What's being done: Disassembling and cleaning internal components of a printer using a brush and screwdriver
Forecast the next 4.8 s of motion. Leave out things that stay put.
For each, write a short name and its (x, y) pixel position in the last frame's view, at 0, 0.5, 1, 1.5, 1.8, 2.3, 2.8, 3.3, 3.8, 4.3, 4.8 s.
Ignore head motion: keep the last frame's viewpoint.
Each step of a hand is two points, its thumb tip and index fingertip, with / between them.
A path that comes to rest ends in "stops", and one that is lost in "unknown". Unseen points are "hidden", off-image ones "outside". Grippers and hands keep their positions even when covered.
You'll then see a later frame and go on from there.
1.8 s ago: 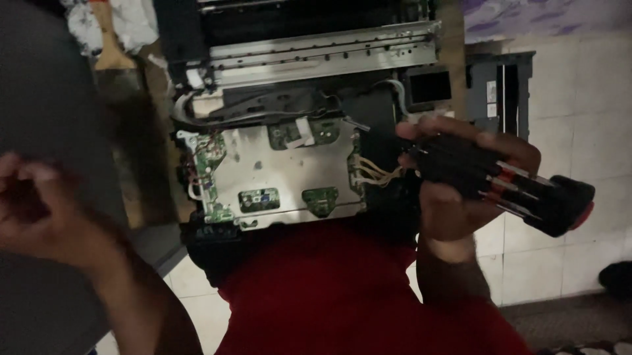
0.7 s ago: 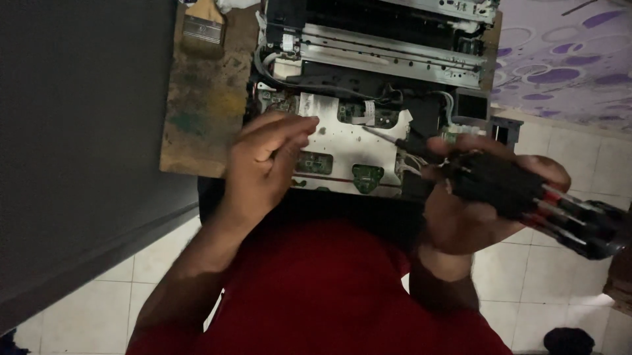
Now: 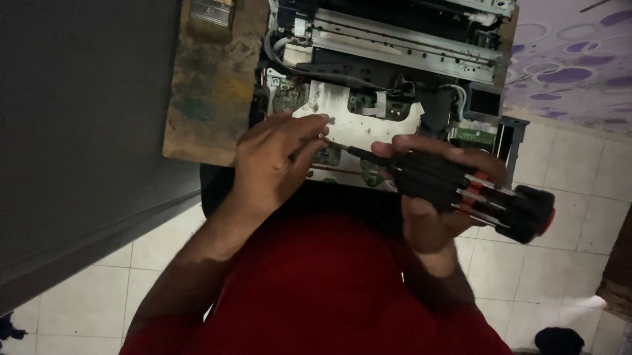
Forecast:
black and red multi-bit screwdriver: (464, 191) (466, 186) (456, 186) (445, 189) (428, 188) (436, 190) (458, 187) (443, 181) (428, 180) (425, 175) (418, 153)
left hand: (323, 141)/(323, 120) (325, 141)/(324, 124) (325, 137)/(324, 127) (322, 139)/(330, 127) (325, 145)/(337, 126) (328, 144)/(330, 140) (317, 132)/(327, 126) (332, 140)/(318, 139) (327, 135)/(319, 142) stops
right hand: (419, 199)/(455, 160) (417, 189)/(455, 151) (400, 196)/(444, 153) (392, 201)/(430, 155) (373, 194)/(412, 154) (384, 199)/(425, 158) (407, 189)/(448, 150) (395, 196)/(432, 146) (380, 195)/(418, 146) (374, 181)/(413, 141) (349, 165)/(377, 119)

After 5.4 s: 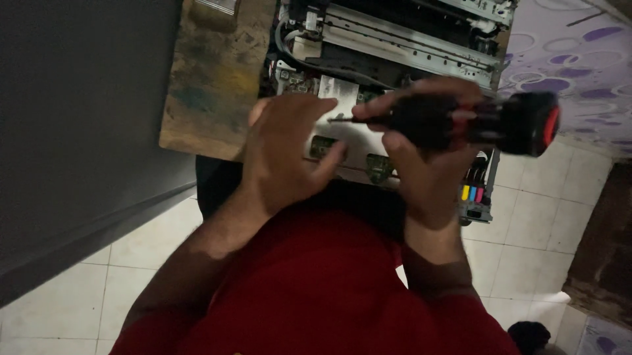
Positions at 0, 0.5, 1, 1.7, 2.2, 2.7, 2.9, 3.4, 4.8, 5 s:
black and red multi-bit screwdriver: (462, 122) (402, 40) (386, 34) (371, 33) (345, 18) (353, 12) (364, 13) (367, 11) (367, 15) (373, 8)
left hand: (336, 144)/(332, 107) (283, 123)/(290, 98) (281, 120)/(288, 99) (271, 112)/(287, 96) (321, 55)/(301, 62) (330, 68)/(324, 65) (336, 68)/(306, 65) (341, 65)/(314, 63) (330, 65)/(308, 77) (337, 75)/(328, 66)
right hand: (382, 127)/(417, 88) (339, 63)/(362, 30) (328, 59)/(352, 24) (317, 58)/(336, 24) (298, 45)/(340, 15) (327, 16)/(347, 9) (324, 9)/(357, 11) (340, 7)/(381, 10) (345, 50)/outside (320, 27)/outside

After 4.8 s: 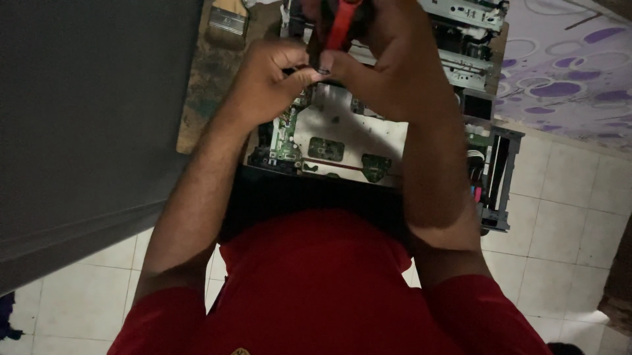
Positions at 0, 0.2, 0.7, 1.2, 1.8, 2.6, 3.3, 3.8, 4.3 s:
black and red multi-bit screwdriver: (341, 22) (351, 17) (347, 18) (357, 20) (358, 27) (405, 48) (550, 119) (531, 110) (564, 120)
left hand: (324, 70)/(304, 81) (331, 79)/(321, 71) (329, 76)/(324, 62) (326, 73)/(321, 64) (329, 74)/(317, 73) (226, 57)/(232, 54) (230, 74)/(235, 73) (234, 75)/(239, 74) (211, 66)/(214, 58)
right hand: (324, 52)/outside (308, 35)/outside (317, 37)/(347, 1) (316, 36)/outside (316, 48)/(345, 10) (345, 74)/(380, 22) (495, 107)/(551, 92) (481, 101)/(533, 80) (508, 105)/(564, 86)

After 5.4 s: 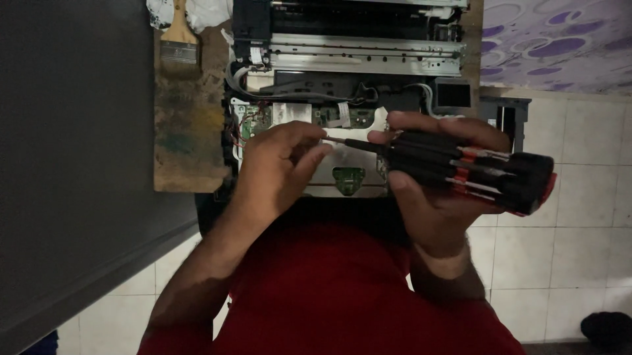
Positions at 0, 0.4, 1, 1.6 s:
black and red multi-bit screwdriver: (462, 170) (460, 167) (442, 164) (425, 167)
small metal screw: (324, 138) (317, 138) (306, 138) (304, 140)
left hand: (329, 149)/(323, 134) (306, 137)/(315, 128) (306, 139)/(311, 113) (299, 139)/(301, 104)
right hand: (391, 170)/(448, 131) (393, 170)/(450, 129) (381, 169)/(427, 129) (363, 172)/(409, 130)

